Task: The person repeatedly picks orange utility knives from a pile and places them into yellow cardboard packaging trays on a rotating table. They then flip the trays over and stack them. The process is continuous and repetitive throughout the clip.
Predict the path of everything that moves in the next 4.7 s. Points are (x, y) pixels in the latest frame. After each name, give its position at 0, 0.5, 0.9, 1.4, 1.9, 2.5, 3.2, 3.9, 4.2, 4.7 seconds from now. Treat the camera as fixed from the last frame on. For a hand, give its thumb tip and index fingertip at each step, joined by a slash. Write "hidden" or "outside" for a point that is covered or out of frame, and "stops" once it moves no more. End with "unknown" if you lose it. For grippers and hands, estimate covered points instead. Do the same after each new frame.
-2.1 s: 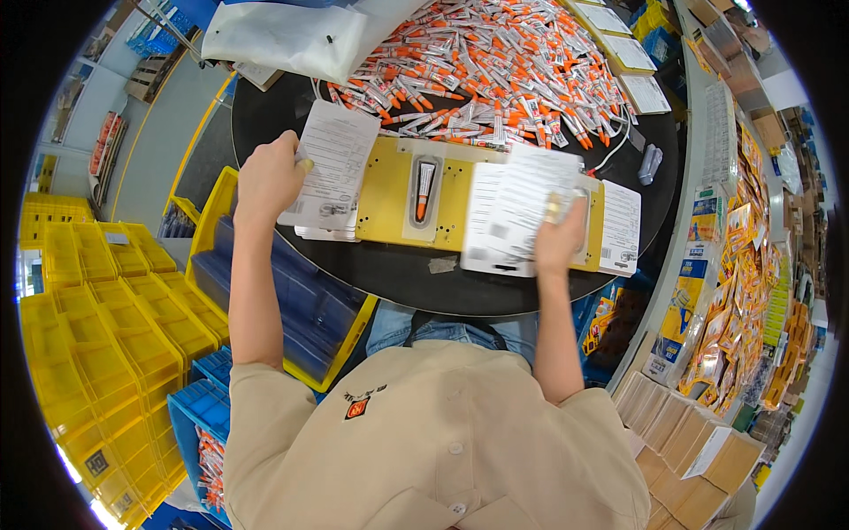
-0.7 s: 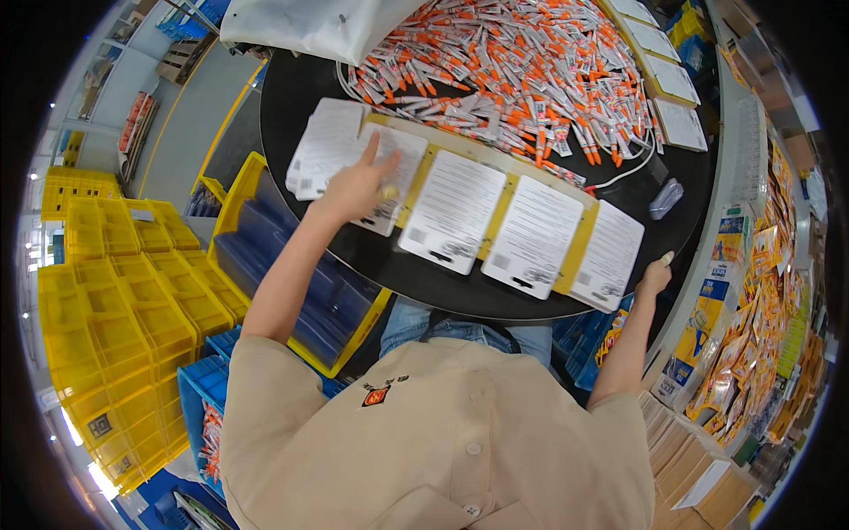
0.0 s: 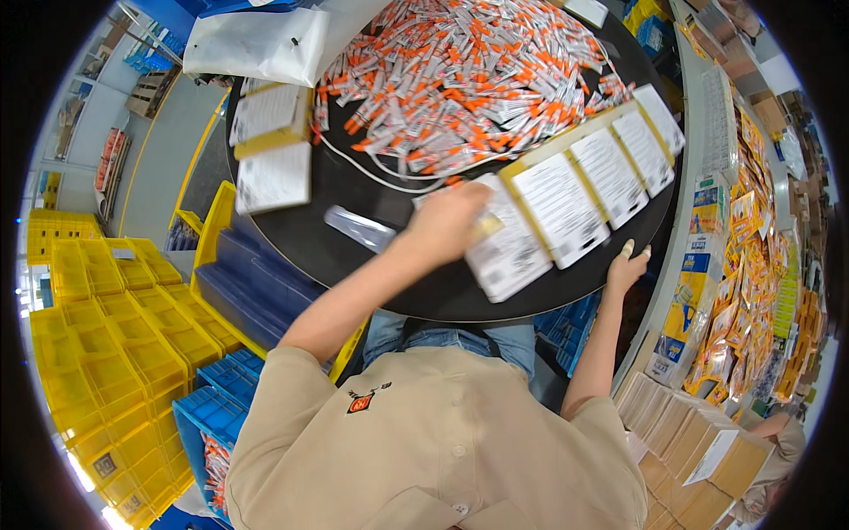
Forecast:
yellow three-slot tray: (590, 179) (481, 211) stops
white printed backing card: (561, 209) (561, 209) (561, 209) (443, 154) hidden hidden hidden hidden hidden hidden
white printed backing card: (610, 176) (610, 176) (610, 176) (456, 158) hidden hidden hidden hidden hidden hidden
white printed backing card: (643, 151) (643, 151) (546, 217) (462, 160) hidden hidden hidden hidden hidden hidden
stack of clear plastic blisters: hidden hidden hidden (309, 197) (563, 229) (512, 208) (429, 198) hidden hidden hidden
orange-capped tube: hidden hidden hidden hidden hidden (589, 185) (568, 219) stops
orange-capped tube: hidden hidden hidden hidden hidden hidden (559, 124) (491, 206) stops
left hand: (490, 229)/(489, 195) (476, 255)/(493, 223) (292, 204)/(295, 191) (297, 165)/(304, 170) (573, 231)/(565, 213) (542, 205)/(527, 191) (454, 192)/(448, 186) (404, 166)/(375, 153) (405, 122)/(401, 115) (412, 212)/(391, 192)
right hand: (633, 241)/(642, 245) (562, 295)/(570, 299) (534, 262)/(530, 230) (510, 203)/(508, 190) (612, 129)/(614, 123) (602, 179)/(598, 167) (546, 115)/(560, 112) (585, 199)/(594, 184) (627, 216)/(645, 212) (637, 221)/(650, 211)

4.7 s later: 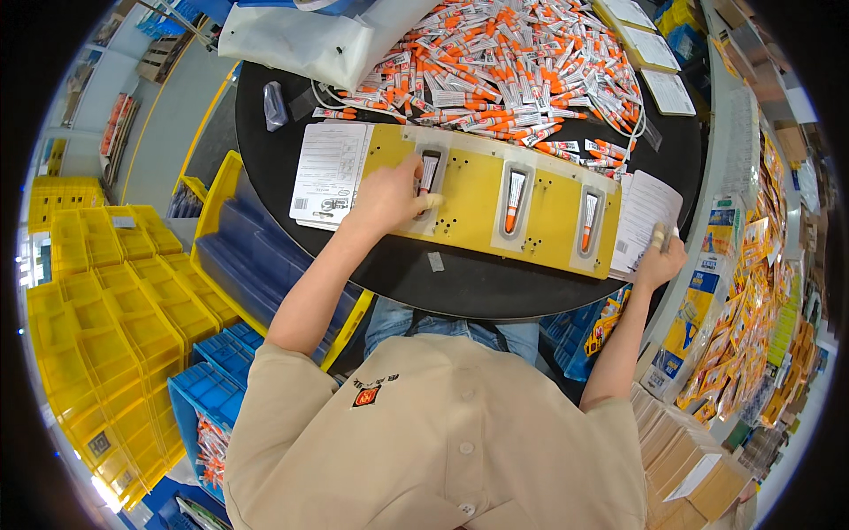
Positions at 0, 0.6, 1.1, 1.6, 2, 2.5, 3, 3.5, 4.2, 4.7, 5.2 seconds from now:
round black turntable: (471, 143) (471, 143) (471, 143) (478, 146) (478, 131) (478, 125) (471, 134) stops
yellow three-slot tray: (501, 200) (501, 200) (501, 200) (464, 205) (382, 172) (288, 86) hidden hidden hidden hidden hidden
yellow three-slot tray: (637, 32) (637, 32) (637, 32) (649, 50) (661, 72) (607, 175) (503, 195) stops
white printed backing card: (329, 172) (317, 138) (391, 191) (383, 180) (383, 180) hidden hidden hidden hidden hidden hidden
white printed backing card: (646, 223) (646, 234) (476, 210) (468, 207) (376, 168) hidden hidden hidden hidden hidden hidden
white printed backing card: (650, 219) (661, 229) (559, 215) (546, 233) (546, 233) (546, 233) hidden hidden hidden hidden hidden
stack of clear plastic blisters: hidden hidden hidden hidden hidden hidden hidden (345, 187) (590, 227) (579, 214) (520, 207)
orange-capped tube: hidden hidden hidden hidden hidden hidden hidden hidden hidden (647, 127) (595, 220)
left hand: (429, 199)/(408, 176) (300, 146)/(284, 141) (403, 215)/(415, 158) (461, 240)/(491, 188) (520, 216)/(521, 201) (571, 265)/(574, 227) (496, 246)/(514, 206) (335, 143)/(344, 151) (595, 231)/(588, 219) (599, 214)/(577, 187) (536, 197)/(518, 181)
right hand: (654, 232)/(668, 224) (672, 243)/(686, 244) (568, 228)/(592, 206) (666, 225)/(674, 235) (599, 287)/(589, 292) (646, 248)/(654, 258) (564, 293)/(576, 297) (505, 249)/(498, 221) (690, 167)/(689, 163) (647, 132)/(643, 126) (579, 151)/(587, 144)

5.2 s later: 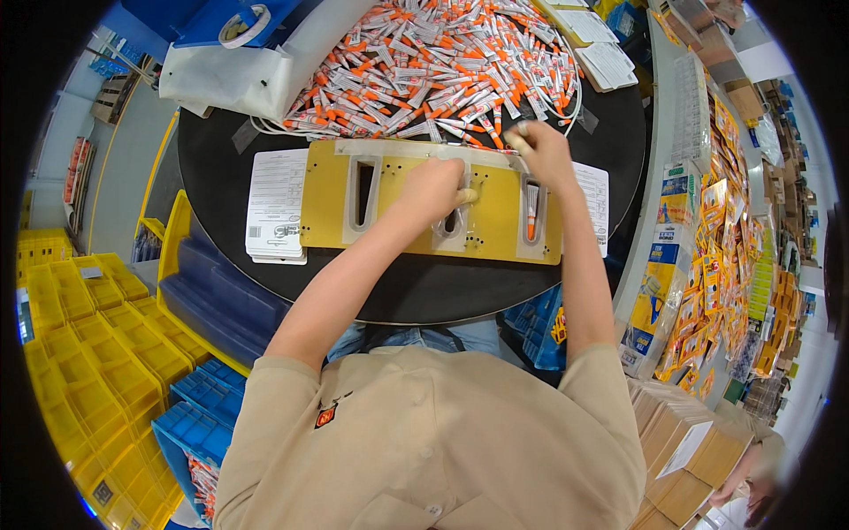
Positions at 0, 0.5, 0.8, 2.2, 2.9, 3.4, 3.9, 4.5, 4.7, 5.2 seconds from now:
round black turntable: (414, 146) (414, 146) (414, 146) (414, 146) (409, 163) (431, 144) (414, 133) (404, 137) stops
yellow three-slot tray: (570, 19) (570, 19) (570, 19) (570, 19) (548, 11) (580, 52) (551, 174) (440, 207) (428, 203) (428, 203)
yellow three-slot tray: (438, 201) (438, 201) (438, 201) (438, 201) (446, 206) (353, 168) (226, 125) hidden hidden hidden
white printed backing card: hidden hidden hidden hidden hidden hidden (352, 219) (352, 219) (352, 219) (384, 190)
white printed backing card: hidden hidden hidden hidden hidden hidden (440, 217) (440, 217) (440, 217) (338, 224)
white printed backing card: hidden hidden hidden hidden hidden hidden (605, 145) (605, 145) (539, 206) (356, 223)
white printed backing card: (277, 203) (277, 203) (277, 203) (277, 188) (359, 204) (276, 133) hidden hidden hidden hidden
white printed backing card: hidden hidden hidden (458, 201) (497, 222) (497, 222) (497, 222) hidden hidden hidden
stack of clear plastic blisters: hidden hidden hidden hidden hidden hidden hidden (220, 280) (211, 272) (239, 227)
stack of clear plastic blisters: (454, 209) (367, 200) (364, 195) hidden hidden hidden hidden hidden hidden hidden
orange-capped tube: hidden (487, 147) (452, 202) hidden hidden hidden hidden hidden hidden hidden
left hand: (469, 197)/(449, 183) (392, 175)/(378, 149) (382, 169)/(375, 139) (264, 188)/(240, 160) (335, 191)/(322, 151) (274, 274)/(266, 273) (270, 273)/(264, 266) (218, 271)/(205, 278) (205, 266)/(200, 263) (242, 225)/(230, 199)
right hand: (509, 144)/(517, 135) (476, 151)/(489, 128) (443, 192)/(461, 168) (483, 200)/(496, 185) (622, 194)/(618, 199) (549, 278)/(538, 283) (597, 229)/(607, 239) (515, 273)/(555, 265) (502, 262)/(505, 231) (399, 248)/(366, 233)

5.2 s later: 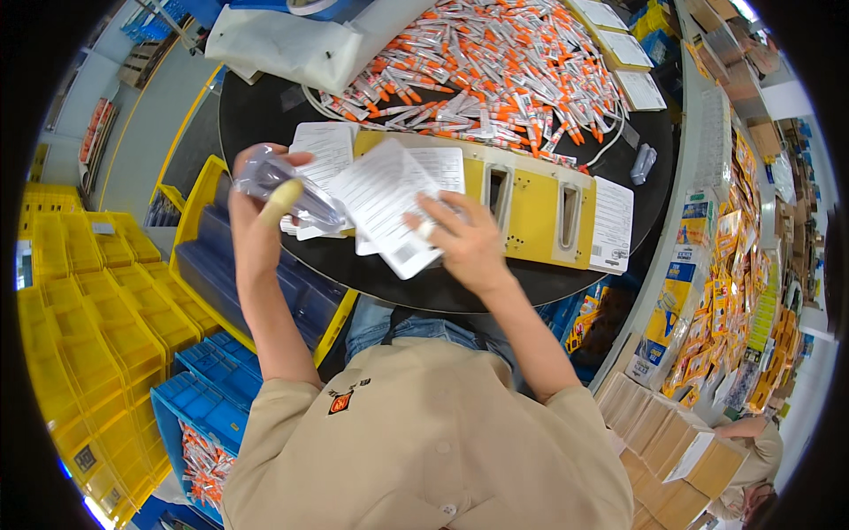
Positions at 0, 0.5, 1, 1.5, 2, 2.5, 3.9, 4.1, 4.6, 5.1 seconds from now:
yellow three-slot tray: (484, 199) (484, 199) (484, 199) (484, 199) (484, 199) (484, 199) (484, 199) (484, 199) (484, 199) (418, 191)
white printed backing card: (322, 159) (322, 159) (322, 159) (322, 159) (322, 159) (322, 159) (290, 185) (267, 164) (349, 180) (327, 156)
white printed backing card: hidden hidden hidden hidden hidden hidden (600, 204) (468, 202) (425, 199) (409, 184)
white printed backing card: hidden hidden hidden hidden hidden hidden (625, 191) (503, 190) (505, 209) (480, 212)
stack of clear plastic blisters: (292, 189) (468, 191) (543, 213) (474, 195) (408, 180) hidden (255, 240) (224, 211) hidden hidden
orange-capped tube: hidden hidden (589, 110) (557, 217) (554, 212) (552, 207) (552, 207) hidden hidden hidden
orange-capped tube: hidden hidden hidden hidden (516, 135) (477, 191) (477, 191) hidden hidden hidden
left hand: (298, 186)/(286, 160) (482, 196)/(475, 170) (564, 216)/(535, 193) (496, 192)/(472, 178) (428, 174)/(419, 152) (404, 173)/(368, 152) (267, 191)/(243, 185) (246, 174)/(234, 168) (339, 204)/(355, 143) (418, 206)/(429, 159)
right hand: (447, 234)/(420, 215) (690, 206)/(693, 200) (586, 111)/(587, 102) (560, 191)/(557, 179) (503, 129)/(520, 115) (503, 183)/(510, 169) (627, 219)/(632, 214) (535, 198)/(548, 184) (519, 226)/(530, 199) (621, 241)/(615, 251)

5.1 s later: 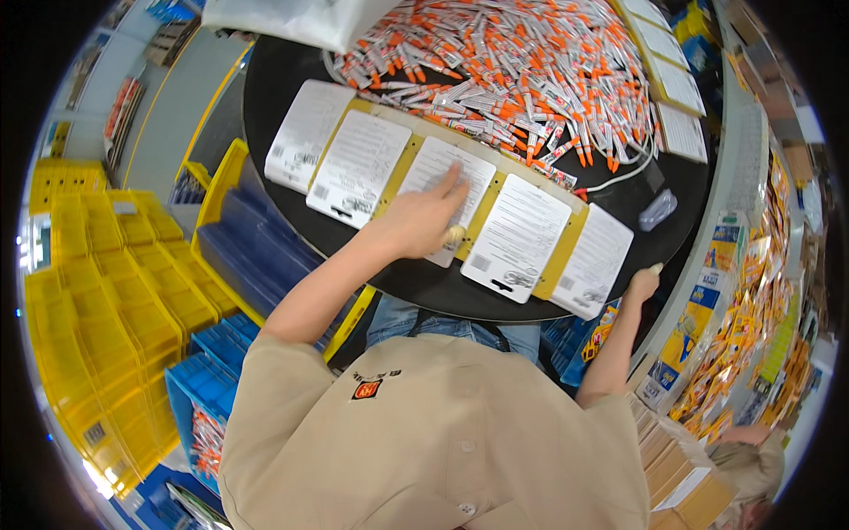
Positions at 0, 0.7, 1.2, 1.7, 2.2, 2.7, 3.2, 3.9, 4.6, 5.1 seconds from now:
round black turntable: (478, 139) (505, 155) (495, 157) (498, 150) stops
yellow three-slot tray: (454, 192) (325, 84) hidden hidden hidden hidden hidden hidden hidden hidden
yellow three-slot tray: (657, 53) (651, 225) (535, 232) (522, 228) stops
yellow three-slot tray: hidden (629, 1) (670, 59) stops
white printed backing card: hidden (464, 282) (464, 282) (464, 282) (736, 243) hidden hidden hidden hidden hidden
white printed backing card: hidden (663, 229) (663, 229) (528, 233) (729, 228) hidden hidden hidden hidden hidden
white printed backing card: hidden (697, 216) (697, 216) (502, 242) (731, 231) hidden hidden hidden hidden hidden
stack of clear plastic blisters: hidden (500, 348) (339, 245) (379, 265) (601, 285) (604, 256) (538, 234) (457, 207) (430, 129) hidden
orange-capped tube: hidden hidden hidden hidden hidden (633, 140) (616, 268) (607, 256) stops
orange-capped tube: hidden hidden hidden hidden hidden hidden hidden (552, 209) (534, 230) (534, 230)
left hand: (452, 226)/(466, 176) (521, 330)/(516, 319) (338, 214)/(333, 206) (395, 258)/(385, 228) (608, 292)/(612, 268) (613, 261)/(594, 235) (560, 236)/(541, 216) (477, 202)/(466, 172) (450, 140)/(436, 125) (474, 122)/(476, 111)
right hand: (654, 265)/(647, 272) (664, 285)/(676, 291) (597, 321)/(613, 322) (507, 294)/(500, 268) (734, 260)/(731, 255) (620, 131)/(628, 127) (609, 235)/(620, 222) (555, 199)/(561, 178) (661, 246)/(681, 242) (668, 256)/(682, 255)

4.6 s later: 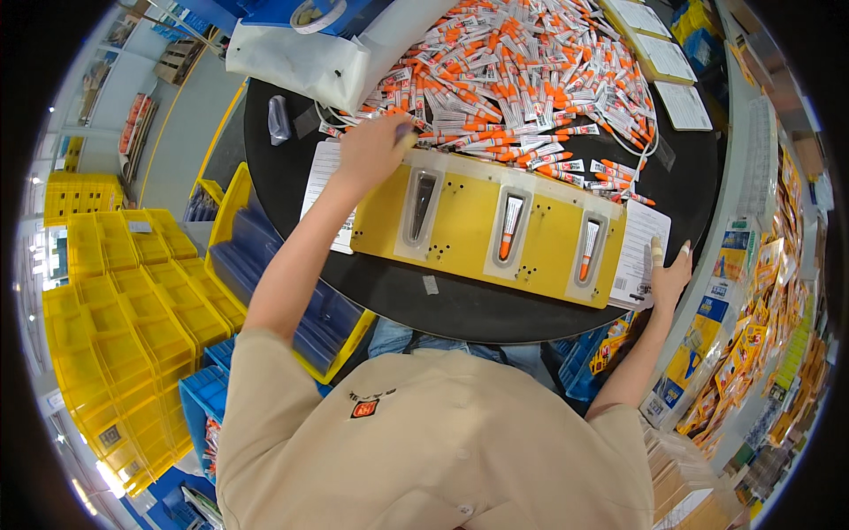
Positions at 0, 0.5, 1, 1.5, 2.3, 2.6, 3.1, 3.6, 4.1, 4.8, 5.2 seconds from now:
round black turntable: (484, 156) (484, 156) (484, 156) (484, 156) (486, 147) (477, 144) (479, 140) (479, 147) stops
yellow three-slot tray: hidden hidden hidden hidden hidden hidden (627, 9) (653, 40) stops
yellow three-slot tray: (494, 225) (494, 225) (494, 225) (494, 225) (465, 204) (345, 163) (277, 83) hidden hidden hidden hidden
yellow three-slot tray: (647, 34) (647, 34) (647, 34) (647, 34) (656, 48) (667, 112) (579, 211) (497, 215) stops
white printed backing card: hidden hidden hidden hidden hidden hidden (508, 229) (508, 229) (406, 201) hidden hidden
white printed backing card: hidden hidden hidden hidden hidden hidden (592, 211) (592, 211) (415, 207) hidden hidden
white printed backing card: hidden hidden hidden hidden hidden hidden (648, 207) (648, 207) (410, 221) hidden hidden
white printed backing card: (326, 192) (326, 192) (326, 192) (322, 178) (371, 193) (284, 127) hidden hidden hidden hidden hidden
white printed backing card: (639, 254) (647, 250) (480, 225) (477, 229) (477, 229) (477, 229) hidden hidden hidden hidden hidden
white printed backing card: hidden (651, 251) (509, 231) (559, 251) (525, 255) (525, 255) hidden hidden hidden hidden hidden
stack of clear plastic blisters: (402, 132) hidden hidden hidden hidden (416, 189) (408, 273) (309, 212) (327, 247) (576, 243) (516, 212)
orange-capped tube: hidden hidden hidden hidden hidden hidden hidden hidden hidden (590, 126) (613, 205)
left hand: (421, 142)/(409, 129) (448, 123)/(450, 112) (402, 207)/(421, 190) (304, 180)/(287, 174) (375, 197)/(384, 146) (425, 188)/(422, 161) (412, 266)/(410, 253) (300, 182)/(306, 176) (341, 245)/(338, 214) (593, 244)/(573, 216) (532, 215)/(529, 190)
right hand: (656, 240)/(678, 235) (663, 250)/(678, 248) (531, 227)/(548, 220) (573, 263)/(589, 231) (666, 272)/(657, 279) (536, 330)/(528, 329) (646, 274)/(646, 277) (573, 293)/(604, 276) (425, 269)/(407, 244) (595, 131)/(604, 131) (622, 203)/(623, 189)

